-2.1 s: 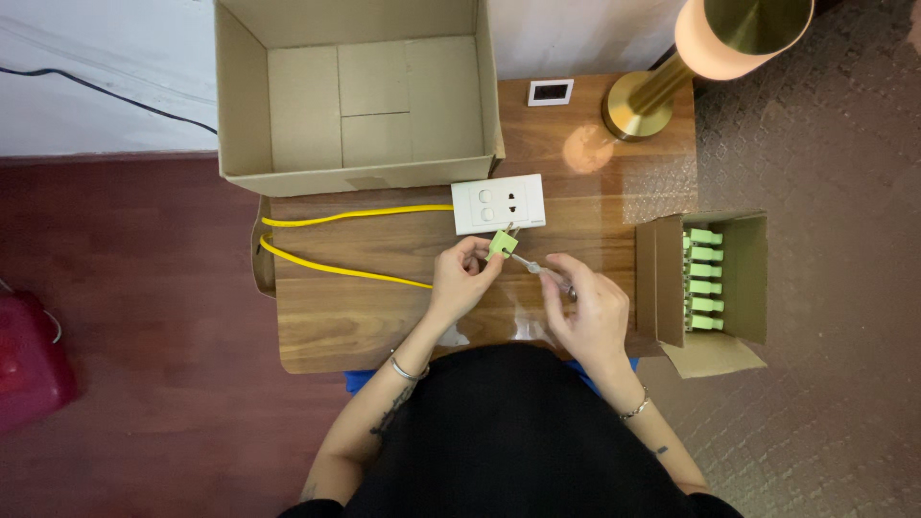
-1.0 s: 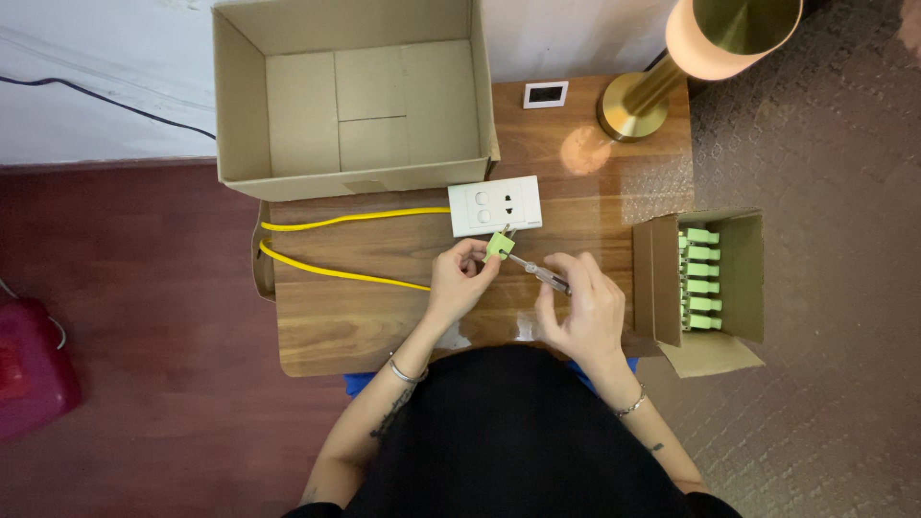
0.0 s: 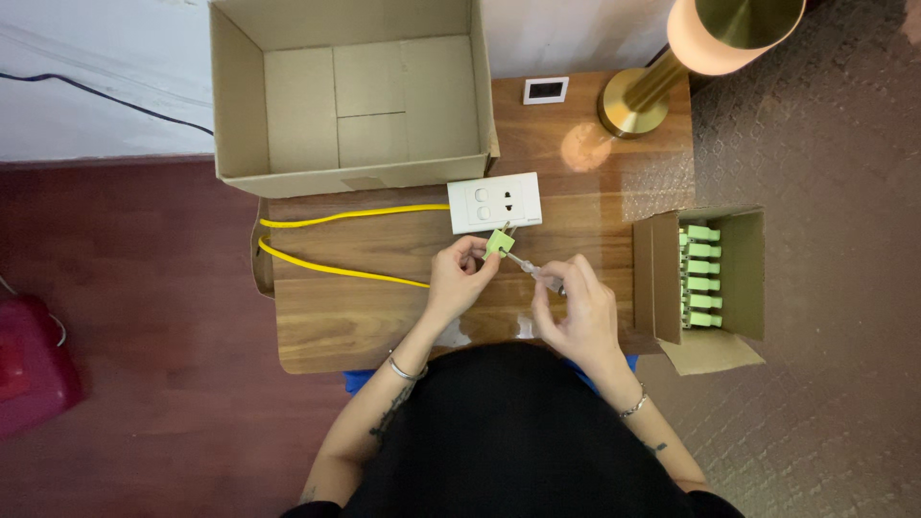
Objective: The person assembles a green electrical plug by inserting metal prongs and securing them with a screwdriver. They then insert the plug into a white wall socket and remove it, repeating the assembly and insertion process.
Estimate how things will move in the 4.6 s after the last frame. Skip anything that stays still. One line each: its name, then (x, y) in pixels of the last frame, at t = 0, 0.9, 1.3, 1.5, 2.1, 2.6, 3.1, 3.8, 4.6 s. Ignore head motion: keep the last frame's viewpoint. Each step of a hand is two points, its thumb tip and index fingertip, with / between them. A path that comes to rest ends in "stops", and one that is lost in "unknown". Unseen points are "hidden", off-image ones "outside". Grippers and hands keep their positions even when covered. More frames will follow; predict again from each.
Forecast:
clear-handled screwdriver: (535, 270) (541, 265) (546, 270) (549, 270) (548, 272) (549, 272) (546, 272) (546, 271) (577, 231)
right hand: (541, 288)/(540, 276) (549, 275)/(553, 273) (537, 278)/(558, 283) (547, 286)/(551, 276) (540, 276)/(555, 280) (544, 284)/(550, 268) (542, 275)/(552, 277) (547, 270)/(561, 276) (580, 241)/(593, 240)

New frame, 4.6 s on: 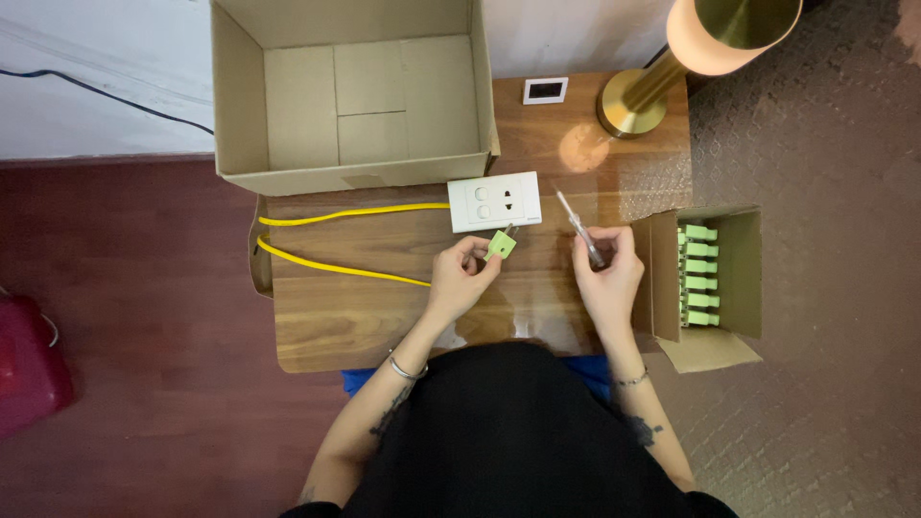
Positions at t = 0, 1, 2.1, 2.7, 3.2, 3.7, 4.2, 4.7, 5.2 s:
green electrical plug with yellow cord: (501, 246) (506, 242) (520, 196) (514, 198) stops
left hand: (495, 261)/(493, 251) (502, 259)/(502, 246) (490, 227)/(465, 198) (491, 228)/(472, 191) (489, 227)/(481, 192) (486, 224)/(473, 195) (482, 207)/(460, 193) (474, 207)/(460, 200) (488, 239)/(474, 254)
right hand: (579, 240)/(592, 238) (521, 255)/(516, 248) (511, 205)/(514, 187) (502, 205)/(510, 186) stops

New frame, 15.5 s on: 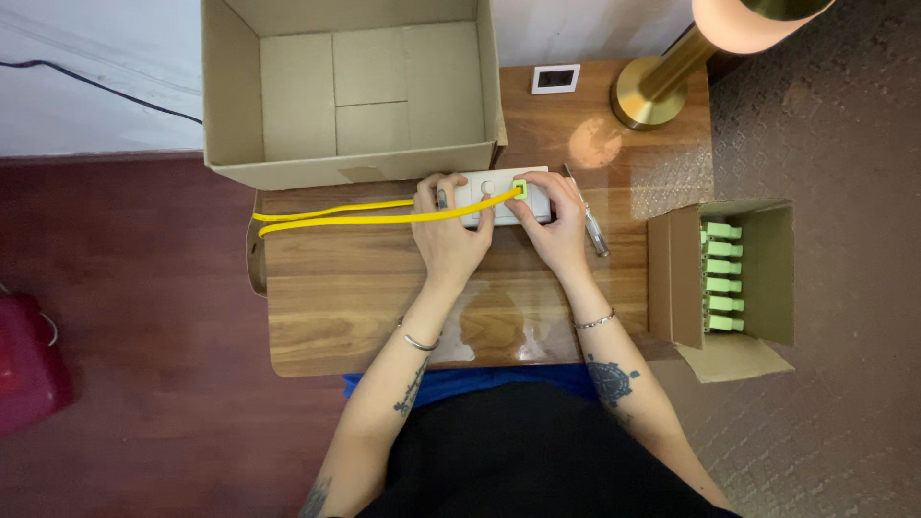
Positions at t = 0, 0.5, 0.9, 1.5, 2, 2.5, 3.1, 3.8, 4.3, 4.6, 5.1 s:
green electrical plug with yellow cord: (520, 190) (520, 189) (520, 189) (519, 191) (528, 193) (523, 229) (522, 260) stops
clear-handled screwdriver: (589, 217) (589, 217) (589, 217) (589, 217) (589, 217) (589, 217) (589, 217) (583, 214) (595, 232) (554, 244) (539, 242)
left hand: (484, 203)/(463, 187) (511, 211)/(482, 173) (513, 221)/(486, 173) (513, 220)/(487, 174) (511, 219)/(485, 175) (528, 288)/(518, 278) (512, 269)/(515, 250) (523, 270)/(511, 251) stops
right hand: (505, 200)/(518, 179) (510, 202)/(517, 175) (508, 205)/(517, 174) (510, 201)/(514, 179) (523, 198)/(521, 179) (516, 243)/(524, 214) (521, 275)/(525, 246) (585, 233)/(604, 232) (591, 233)/(606, 227) (548, 245)/(556, 236) (524, 248)/(541, 229)

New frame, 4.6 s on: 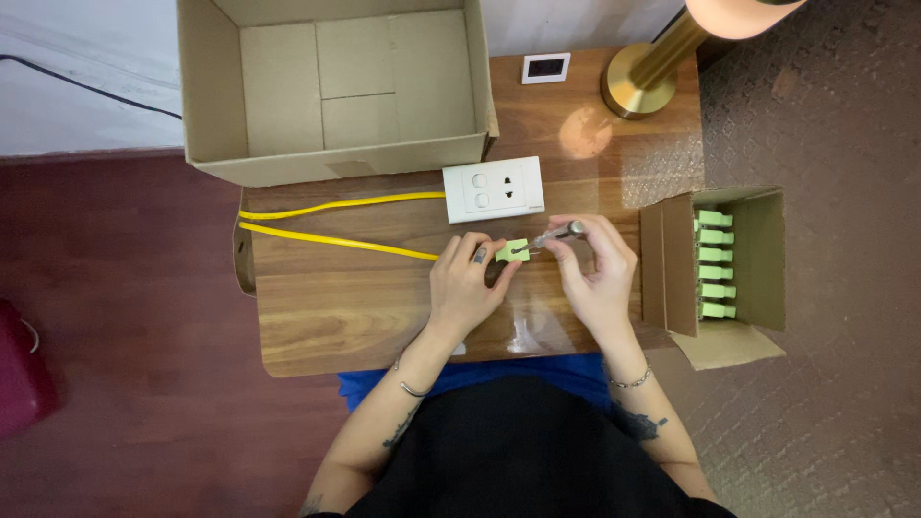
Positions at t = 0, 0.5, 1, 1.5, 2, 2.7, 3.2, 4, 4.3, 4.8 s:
clear-handled screwdriver: (551, 236) (536, 234) (528, 242) (528, 246) (525, 241) (526, 247) stops
right hand: (543, 237)/(550, 228) (519, 241)/(536, 221) (519, 247)/(516, 240) (519, 261)/(535, 234) (537, 243)/(515, 237) (534, 249)/(513, 239) (509, 262)/(524, 241) (507, 271)/(527, 248) (536, 250)/(509, 250) (514, 257)/(531, 238)

